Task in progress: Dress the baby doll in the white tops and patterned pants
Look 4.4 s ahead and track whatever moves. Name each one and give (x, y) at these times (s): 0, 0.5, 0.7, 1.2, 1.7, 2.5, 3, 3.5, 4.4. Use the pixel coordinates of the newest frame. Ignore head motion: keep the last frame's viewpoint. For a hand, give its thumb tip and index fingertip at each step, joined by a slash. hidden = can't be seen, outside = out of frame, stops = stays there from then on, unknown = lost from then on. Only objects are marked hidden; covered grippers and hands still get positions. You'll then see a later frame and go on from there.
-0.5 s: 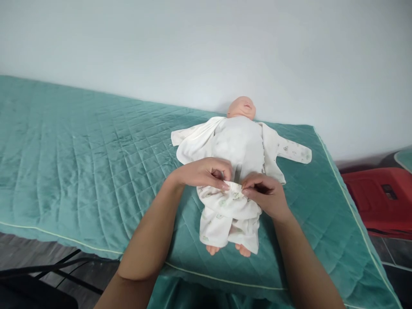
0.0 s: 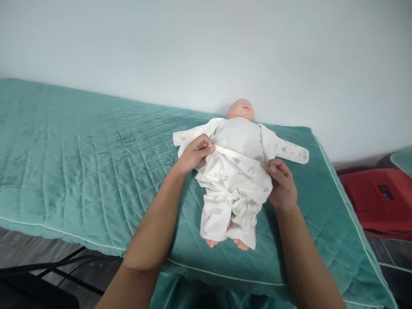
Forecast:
left hand: (218, 147)/(210, 150) (218, 149)/(212, 153) (215, 159)/(213, 157) (215, 162)/(211, 158) (214, 161)/(214, 159) (219, 161)/(219, 159) (217, 162)/(224, 161) (220, 162)/(223, 161) (223, 161)/(225, 160)
right hand: (269, 167)/(270, 167) (269, 160)/(271, 157) (265, 160)/(268, 158) (260, 165)/(265, 161) (253, 168)/(257, 164) (256, 160)/(254, 147) (254, 161)/(248, 147) (248, 163)/(246, 146) (248, 162)/(246, 147)

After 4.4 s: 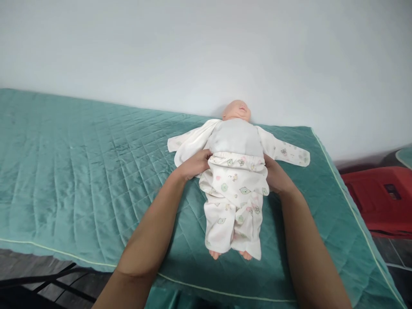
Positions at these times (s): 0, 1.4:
left hand: (220, 168)/(223, 166) (210, 168)/(212, 169)
right hand: (246, 169)/(244, 152) (252, 166)/(247, 162)

